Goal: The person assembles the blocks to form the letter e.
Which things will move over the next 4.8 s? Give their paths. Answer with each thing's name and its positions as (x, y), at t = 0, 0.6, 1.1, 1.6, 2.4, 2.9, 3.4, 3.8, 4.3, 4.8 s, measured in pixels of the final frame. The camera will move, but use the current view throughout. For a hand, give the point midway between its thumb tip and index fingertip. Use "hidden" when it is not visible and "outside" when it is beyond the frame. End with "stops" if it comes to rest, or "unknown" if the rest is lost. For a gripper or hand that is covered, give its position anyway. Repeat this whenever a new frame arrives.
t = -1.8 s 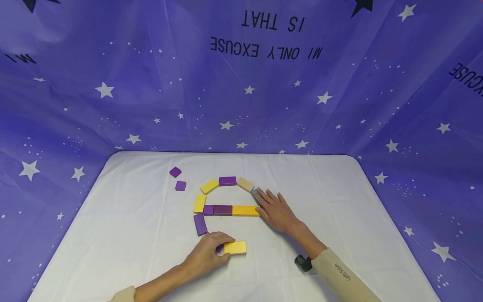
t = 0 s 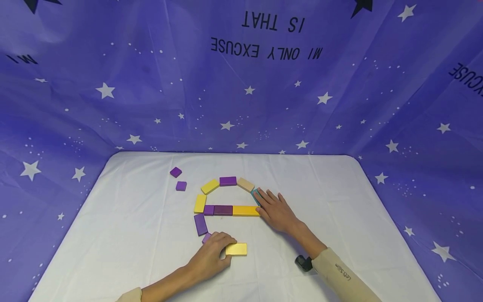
light purple square block: (181, 186) (181, 186) (181, 186) (181, 186) (181, 186) (181, 186) (186, 189) (210, 202) (239, 230) (249, 243)
left hand: (232, 252) (232, 252) (232, 251) (232, 249) (188, 196) (177, 186) (184, 191) (208, 205) (238, 233) (249, 246)

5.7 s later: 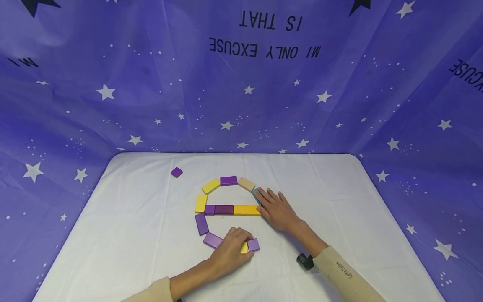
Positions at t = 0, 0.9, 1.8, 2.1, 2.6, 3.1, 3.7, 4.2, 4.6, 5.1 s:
dark purple square block: (177, 172) (177, 172) (177, 172) (177, 172) (177, 172) (177, 172) (179, 173) (211, 188) (235, 207) (254, 228)
left hand: (252, 248) (253, 249) (253, 245) (237, 223) (191, 186) (171, 173) (176, 176) (207, 192) (233, 212) (252, 233)

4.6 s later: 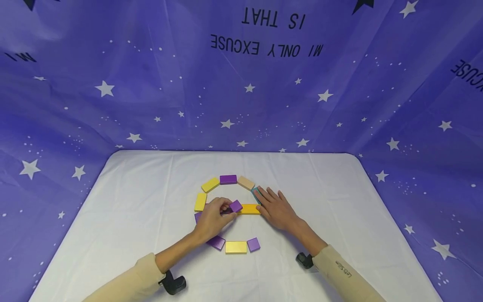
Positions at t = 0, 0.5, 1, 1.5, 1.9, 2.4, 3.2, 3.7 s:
dark purple square block: (235, 206) (254, 228) (261, 234) (263, 237) stops
left hand: (233, 211) (251, 232) (258, 238) (259, 241) stops

